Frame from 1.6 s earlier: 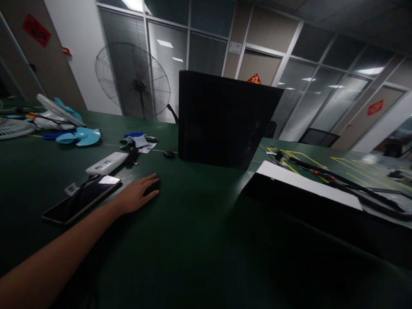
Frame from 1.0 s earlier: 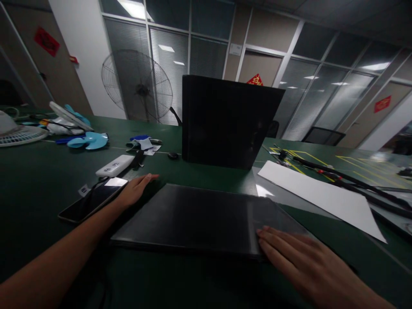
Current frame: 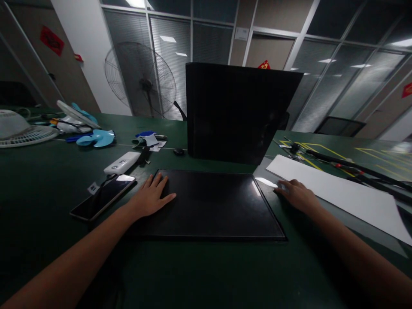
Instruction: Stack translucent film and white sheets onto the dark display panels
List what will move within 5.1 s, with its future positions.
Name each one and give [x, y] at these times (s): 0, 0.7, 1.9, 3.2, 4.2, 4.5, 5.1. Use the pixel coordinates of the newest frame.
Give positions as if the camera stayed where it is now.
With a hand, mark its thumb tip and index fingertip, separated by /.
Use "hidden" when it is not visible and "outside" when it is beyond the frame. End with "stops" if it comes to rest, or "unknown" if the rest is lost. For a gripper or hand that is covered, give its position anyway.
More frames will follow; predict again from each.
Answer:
glossy gray translucent film: [325, 208] [337, 211] [252, 201] [213, 203] [173, 207] stops
white sheet: [335, 191] [335, 191] [335, 191] [342, 195] [251, 200] [248, 199] [216, 204]
left hand: [175, 194]/[166, 177] [175, 194]/[166, 177] [172, 186]/[171, 178] [164, 191]/[172, 182] [170, 188]/[171, 180] stops
right hand: [276, 188]/[279, 183] [294, 184]/[297, 189] [256, 206]/[255, 197] [304, 188]/[302, 189] [248, 243]/[233, 217] [262, 200]/[260, 192] [256, 205]/[254, 197]

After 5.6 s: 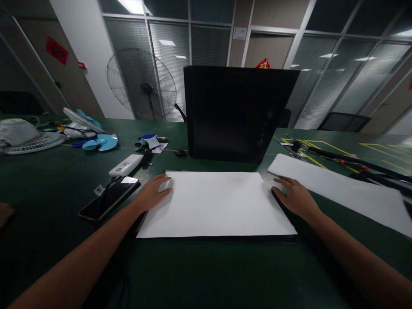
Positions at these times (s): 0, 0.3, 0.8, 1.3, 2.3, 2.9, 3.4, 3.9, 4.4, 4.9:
frosted translucent film: [340, 189] [340, 189] [344, 195] [267, 204] [216, 204] [216, 202] [214, 201] stops
frosted translucent film: hidden hidden [342, 187] [342, 187] [342, 187] [342, 187] [342, 187] [342, 187] [343, 193] [347, 207]
right hand: [274, 188]/[274, 180] [293, 185]/[300, 180] [298, 183]/[303, 187] [248, 226]/[235, 207] [259, 197]/[257, 186] [255, 207]/[250, 195] [265, 193]/[270, 185] [278, 187]/[281, 180] [299, 184]/[306, 180] [296, 192]/[300, 196]

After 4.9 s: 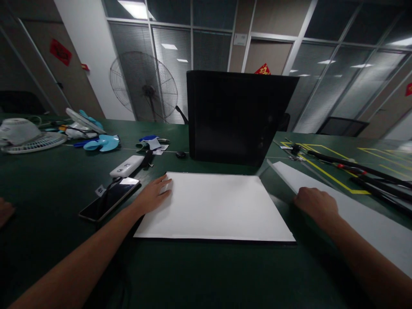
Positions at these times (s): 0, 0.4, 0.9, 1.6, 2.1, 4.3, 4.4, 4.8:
frosted translucent film: [344, 210] [312, 215] [283, 208] [259, 198] [242, 192] [220, 189] stops
right hand: [296, 196]/[300, 200] [262, 214]/[258, 213] [255, 230]/[243, 222] [260, 203]/[260, 194] [275, 193]/[279, 193] [324, 181]/[315, 176] [324, 180]/[315, 176] [311, 169]/[297, 170]

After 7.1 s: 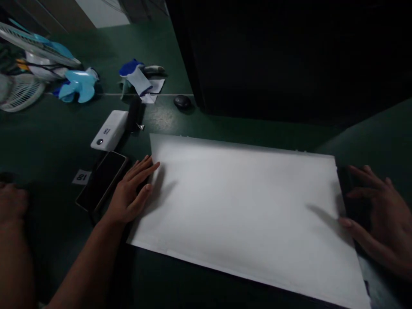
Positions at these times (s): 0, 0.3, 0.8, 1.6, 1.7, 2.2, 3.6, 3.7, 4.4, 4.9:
white sheet: [245, 210] [245, 210] [245, 210] [245, 210] [245, 210] [245, 210] [245, 210] [245, 210] [245, 210] [235, 222]
frosted translucent film: [245, 206] [242, 214] [238, 206] [237, 210] [236, 213] [235, 212] [230, 216] [230, 216] [230, 216] [235, 224]
left hand: [154, 183]/[160, 163] [161, 192]/[163, 168] [158, 191]/[161, 169] [158, 183]/[161, 172] [157, 176]/[159, 172] [167, 144]/[168, 134] [169, 153]/[174, 147] [169, 155]/[175, 148] [179, 204]/[195, 199] outside/[210, 281]
right hand: [341, 221]/[344, 189] [336, 233]/[344, 194] [338, 233]/[343, 192] [340, 234]/[348, 194] [340, 235]/[348, 195] [333, 173]/[329, 152] outside outside outside [405, 298]/outside

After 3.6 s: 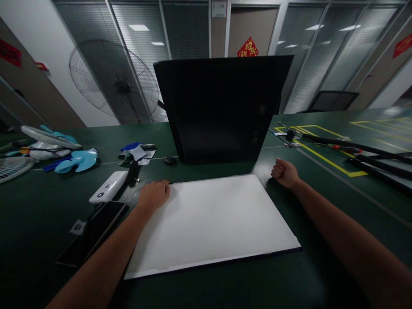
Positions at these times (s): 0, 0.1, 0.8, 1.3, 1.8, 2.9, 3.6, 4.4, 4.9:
dark display panel: [216, 264] hidden hidden hidden [215, 264] [215, 217] [213, 217] hidden hidden
white sheet: [212, 221] [212, 221] [212, 221] [216, 220] [212, 221] [211, 189] [213, 189] [216, 193] [217, 194]
frosted translucent film: [212, 220] [212, 220] [212, 220] [216, 221] [212, 222] [211, 189] [213, 189] [216, 193] [216, 194]
left hand: [167, 187]/[168, 185] [167, 187]/[169, 185] [178, 214]/[187, 210] [190, 298]/[206, 249] [194, 292]/[203, 253] [194, 224]/[200, 204] [173, 199]/[170, 186] [166, 197]/[171, 196] [165, 196]/[170, 196]
right hand: [275, 160]/[284, 169] [281, 159]/[289, 169] [290, 172]/[299, 182] [276, 208]/[286, 212] [284, 278]/[268, 242] [257, 220]/[249, 200] [254, 213]/[242, 191] [258, 216]/[245, 200] [254, 209]/[238, 197]

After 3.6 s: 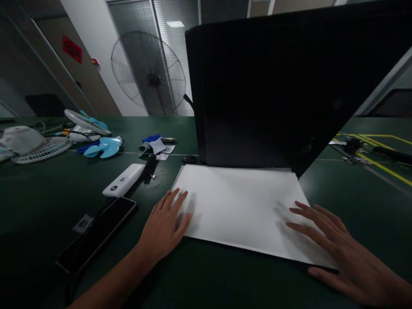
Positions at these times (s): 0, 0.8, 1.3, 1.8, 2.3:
white sheet: [239, 206] [244, 214] stops
frosted translucent film: [239, 206] [244, 214] stops
left hand: [188, 215]/[186, 194] [179, 213]/[186, 212] [177, 212]/[184, 211] [181, 211]/[182, 195] [170, 206]/[180, 194]
right hand: [308, 266]/[291, 226] [314, 274]/[296, 243] [312, 262]/[286, 237] [295, 275]/[278, 239] [311, 284]/[283, 267]

